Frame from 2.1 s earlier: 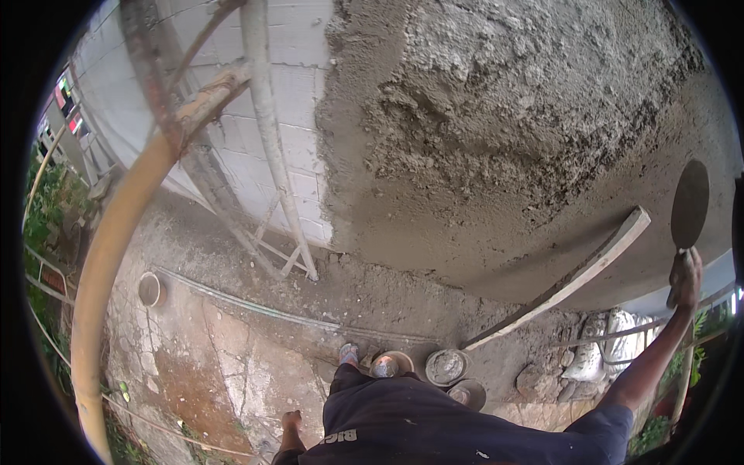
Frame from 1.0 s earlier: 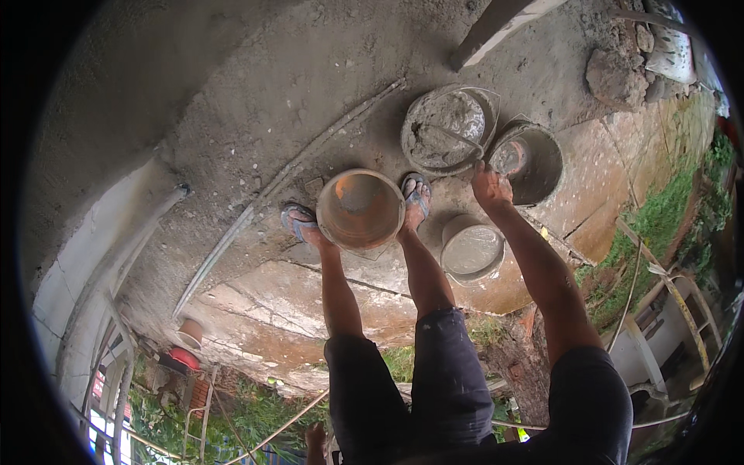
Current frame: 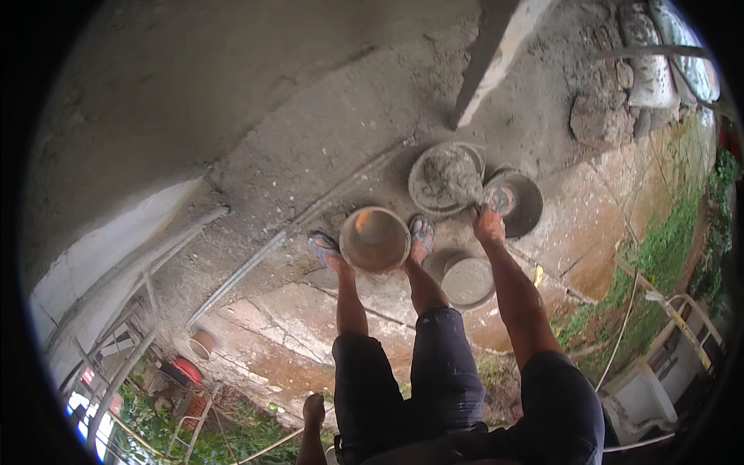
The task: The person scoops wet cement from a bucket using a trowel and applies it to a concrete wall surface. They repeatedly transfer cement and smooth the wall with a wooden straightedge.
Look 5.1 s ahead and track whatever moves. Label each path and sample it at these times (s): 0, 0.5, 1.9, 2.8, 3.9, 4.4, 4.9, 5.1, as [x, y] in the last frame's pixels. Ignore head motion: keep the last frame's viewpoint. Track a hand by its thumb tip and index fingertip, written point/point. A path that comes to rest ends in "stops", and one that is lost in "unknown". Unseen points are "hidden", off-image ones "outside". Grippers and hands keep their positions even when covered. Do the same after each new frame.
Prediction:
wooden-handled steel trowel: [467, 188] [200, 348] [501, 273] [476, 192] [453, 189] [431, 193] [460, 187] [432, 188]
left hand: [326, 400]/[324, 402] [292, 365]/[290, 360] [209, 292]/[221, 279] [365, 288]/[368, 288] [355, 300]/[357, 301] [355, 307]/[357, 306] [351, 304]/[354, 304] [348, 308]/[350, 306]
right hand: [475, 214]/[485, 212] outside/[416, 401] [492, 307]/[495, 303] [467, 202]/[469, 199] [445, 223]/[454, 219] [428, 212]/[430, 213] [443, 211]/[448, 211] [425, 208]/[425, 208]

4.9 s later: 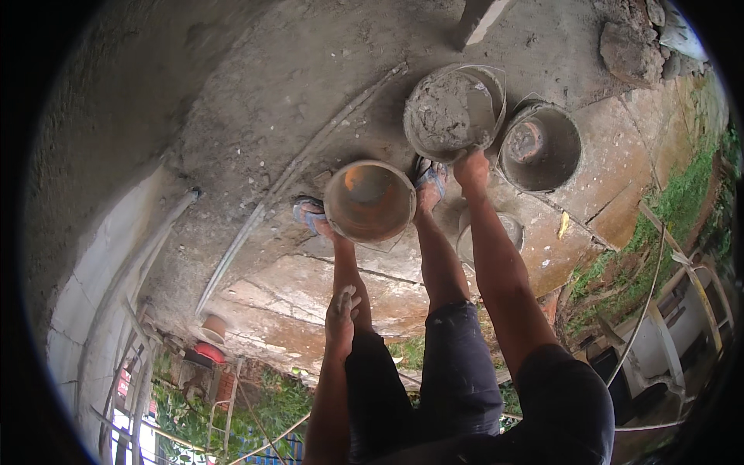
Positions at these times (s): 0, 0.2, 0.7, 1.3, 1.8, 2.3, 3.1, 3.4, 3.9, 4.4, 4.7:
wooden-handled steel trowel: [479, 121] [441, 121] [478, 120] hidden hidden hidden hidden hidden [563, 324] [483, 93] [493, 108]
left hand: [346, 294]/[350, 287] [342, 296]/[346, 289] [333, 297]/[336, 286] [257, 371]/[258, 358] [303, 381]/[306, 371] [182, 421]/[182, 406] [127, 446]/[117, 431] [128, 441]/[119, 426] [126, 443]/[125, 435] [305, 283]/[301, 269] [354, 275]/[354, 266]
right hand: [458, 152]/[464, 152] [433, 148]/[433, 147] [482, 153]/[492, 154] unknown

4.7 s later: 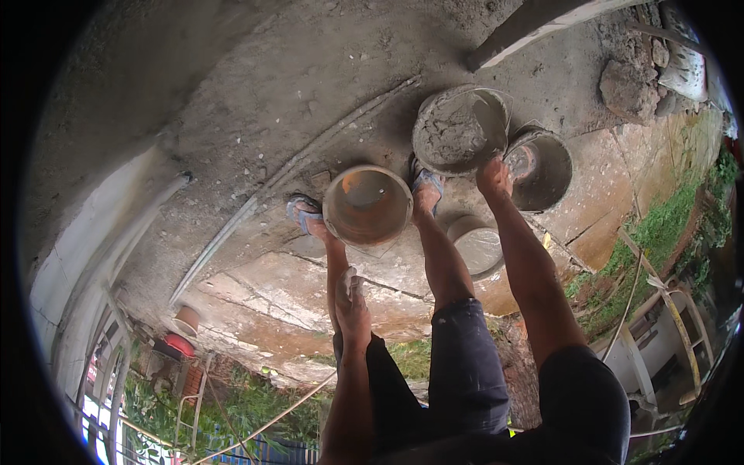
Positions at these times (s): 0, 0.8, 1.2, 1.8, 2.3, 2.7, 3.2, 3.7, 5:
wooden-handled steel trowel: [489, 128] [492, 148] hidden hidden hidden [581, 324] [509, 131] [438, 143] hidden
bucket of wet cement with wire handle: [460, 130] [460, 130] [460, 130] [460, 130] [460, 130] [460, 130] [460, 130] [458, 131] [143, 394]
left hand: [352, 279]/[351, 270] [277, 332]/[274, 319] [253, 378]/[257, 367] [272, 383]/[280, 375] [250, 357]/[259, 348] [179, 363]/[173, 336] [403, 159]/[387, 143] [422, 144]/[408, 136] [167, 394]/[162, 374]
right hand: [474, 169]/[480, 160] [500, 179]/[514, 182] unknown

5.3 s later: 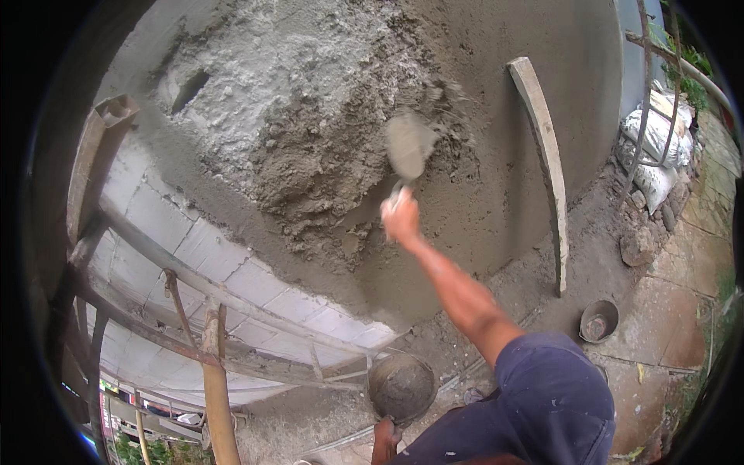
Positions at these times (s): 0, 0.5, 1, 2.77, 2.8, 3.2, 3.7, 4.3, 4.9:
wooden-handled steel trowel: [406, 157] [457, 342] [522, 356] [469, 345] [478, 350] [501, 372] [447, 242] [360, 64] [440, 331]
bucket of wet cement with wire handle: [402, 386] [441, 370] [510, 348] [453, 363] [460, 359] [479, 373] [416, 387] [384, 409] [428, 367]
left hand: [390, 415]/[389, 411] [425, 398]/[420, 389] [487, 372]/[481, 362] [433, 389]/[429, 380] [438, 385]/[434, 376] [458, 386]/[446, 372] [413, 406]/[412, 402] [380, 432]/[378, 428] [409, 394]/[408, 386]
right hand: [395, 223]/[405, 219] [490, 347]/[490, 338] [531, 367]/[538, 363] [491, 361]/[493, 354] [495, 363]/[496, 357] [516, 377]/[516, 379] [497, 274]/[475, 273] [356, 144]/[368, 137] [471, 340]/[471, 335]

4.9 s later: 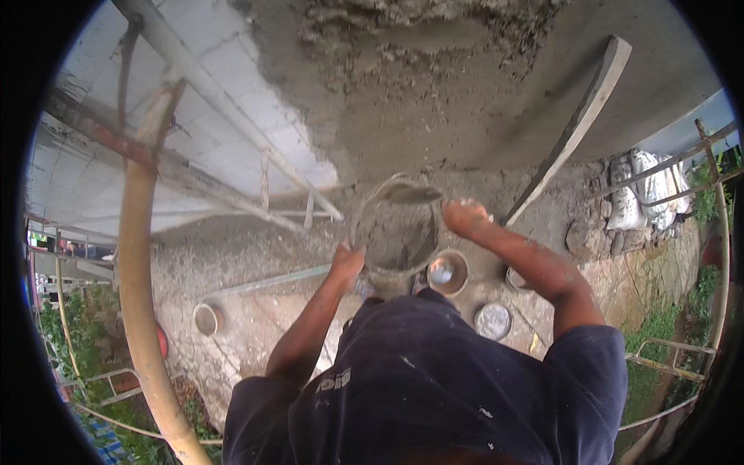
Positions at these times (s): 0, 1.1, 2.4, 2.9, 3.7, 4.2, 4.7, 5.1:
wooden-handled steel trowel: [418, 195] [681, 112] [456, 210] [421, 252] [671, 40] [375, 172] [430, 213] [438, 248]
bucket of wet cement with wire handle: [398, 229] [338, 242] [437, 242] [415, 240] [331, 238] [350, 245] [422, 232] [438, 242]
left hand: [362, 253]/[361, 242] [320, 267]/[321, 260] [404, 246]/[402, 232] [384, 257]/[381, 252] [310, 268]/[310, 259] [326, 273]/[324, 263] [384, 234]/[377, 215] [402, 241]/[398, 217]
right hand: [448, 220]/[447, 215] [638, 59]/[627, 50] [482, 236]/[482, 229] [444, 274]/[447, 278] unknown

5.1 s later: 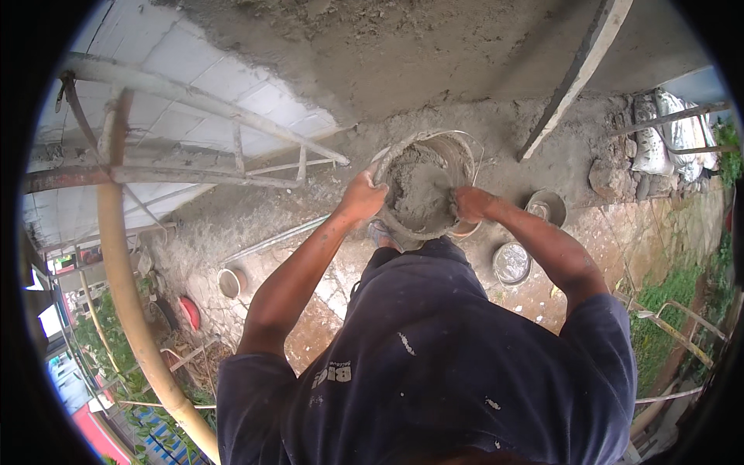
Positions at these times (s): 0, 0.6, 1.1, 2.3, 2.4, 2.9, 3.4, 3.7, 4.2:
wooden-handled steel trowel: [432, 192] [414, 176] outside [417, 115] [429, 117] [417, 214] hidden hidden [357, 108]
bucket of wet cement with wire handle: [425, 186] [407, 169] [344, 170] [395, 157] [416, 154] [420, 198] [336, 163] [320, 189] [355, 176]
left hand: [383, 188]/[379, 162] [373, 188]/[371, 175] [319, 197]/[321, 189] [355, 170]/[350, 148] [367, 160]/[361, 135] [386, 193]/[379, 185] [317, 194]/[314, 186] [306, 222]/[303, 218] [330, 212]/[329, 207]
right hand: [454, 203]/[455, 197] [436, 202]/[442, 206] [558, 20]/outside [445, 147]/[449, 135] [454, 147]/[458, 138] [429, 227]/[432, 236] [646, 12]/outside unknown

